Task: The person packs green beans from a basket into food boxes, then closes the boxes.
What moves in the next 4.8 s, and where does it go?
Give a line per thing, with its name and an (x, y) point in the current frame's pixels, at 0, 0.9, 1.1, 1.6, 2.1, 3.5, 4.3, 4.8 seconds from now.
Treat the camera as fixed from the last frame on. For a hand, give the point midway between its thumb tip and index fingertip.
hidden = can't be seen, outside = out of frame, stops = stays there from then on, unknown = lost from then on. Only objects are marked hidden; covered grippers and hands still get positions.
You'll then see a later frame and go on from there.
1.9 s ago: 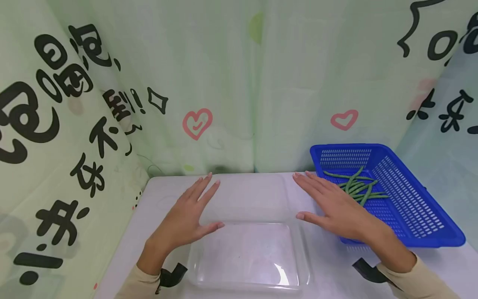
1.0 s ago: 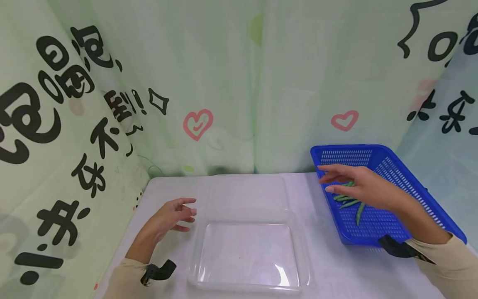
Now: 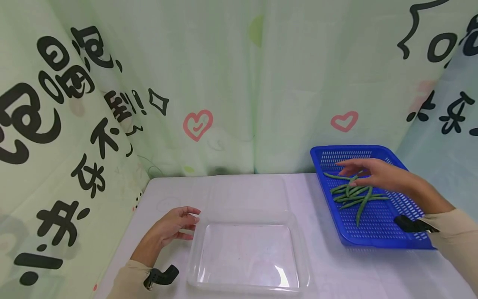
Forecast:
green bean: (363, 205) (363, 205) (363, 205) (361, 204) (359, 200) (349, 177) (323, 178) (308, 188)
right hand: (346, 176) (358, 187) (360, 189) (365, 196) (368, 195) (362, 177) (341, 181) (325, 189)

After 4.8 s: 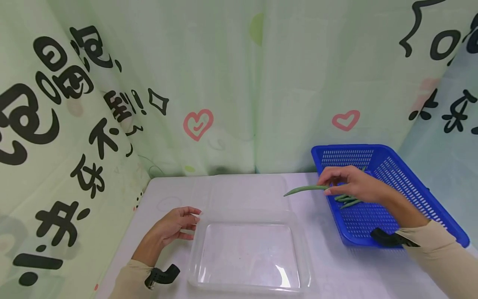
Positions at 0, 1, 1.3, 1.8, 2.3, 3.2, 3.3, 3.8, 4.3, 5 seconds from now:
green bean: (308, 188) (280, 214) (268, 223) (251, 261) stops
right hand: (326, 189) (301, 215) (292, 224) (288, 227) (302, 218) (332, 192) (334, 190) (347, 184) (354, 187) (362, 194)

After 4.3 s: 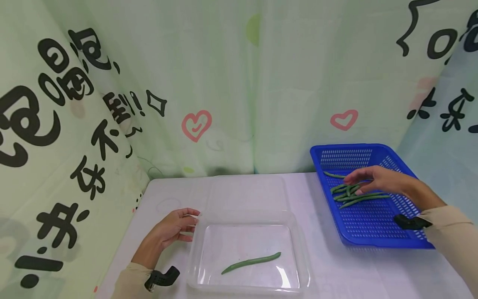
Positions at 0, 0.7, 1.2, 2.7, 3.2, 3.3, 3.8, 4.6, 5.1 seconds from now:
green bean: (361, 196) (360, 197) (359, 197) (354, 179) (342, 179) (339, 181) (324, 187) (306, 199) (294, 207)
right hand: (353, 186) (361, 194) (365, 195) (361, 181) (350, 182) (347, 183) (334, 190) (318, 200) (305, 207)

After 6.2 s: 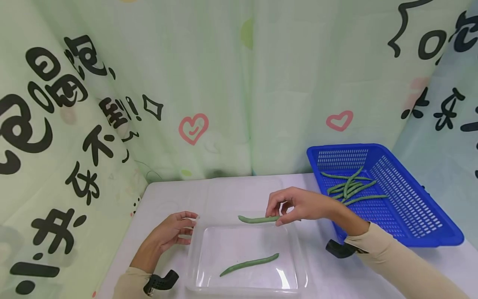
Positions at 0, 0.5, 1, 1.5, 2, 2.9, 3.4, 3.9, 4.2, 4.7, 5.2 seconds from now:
green bean: (267, 219) (261, 235) stops
green bean: (362, 198) (362, 198) (362, 198) (362, 198) (362, 198) (362, 198) (362, 201) (358, 195) (354, 189) (354, 183) (347, 178)
right hand: (278, 219) (277, 202) (313, 191) (331, 187) (345, 191) (361, 196) (365, 199) (359, 194) (357, 190) (361, 184) (354, 180)

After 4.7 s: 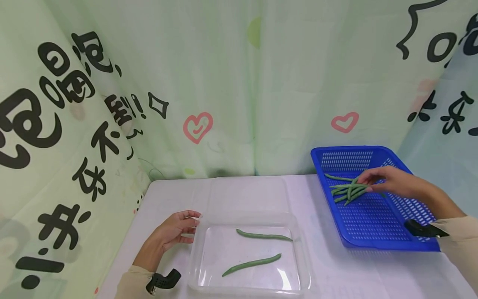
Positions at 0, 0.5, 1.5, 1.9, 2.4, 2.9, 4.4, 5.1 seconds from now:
green bean: (358, 185) (352, 180) (318, 187) (307, 195) (293, 209) (278, 222) (254, 255) (254, 255)
right hand: (366, 186) (359, 182) (328, 190) (317, 198) (303, 210) (287, 223) (326, 193) (343, 182)

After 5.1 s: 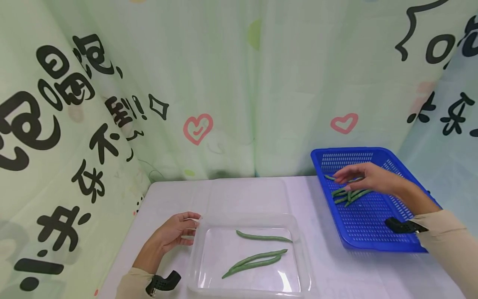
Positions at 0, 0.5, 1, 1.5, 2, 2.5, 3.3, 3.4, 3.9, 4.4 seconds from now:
green bean: (361, 194) (361, 194) (360, 194) (364, 199) (364, 199) (358, 203) (356, 191) (353, 190) (342, 184) (329, 184)
right hand: (344, 183) (350, 184) (358, 191) (365, 193) (370, 196) (370, 201) (369, 194) (367, 193) (354, 187) (341, 187)

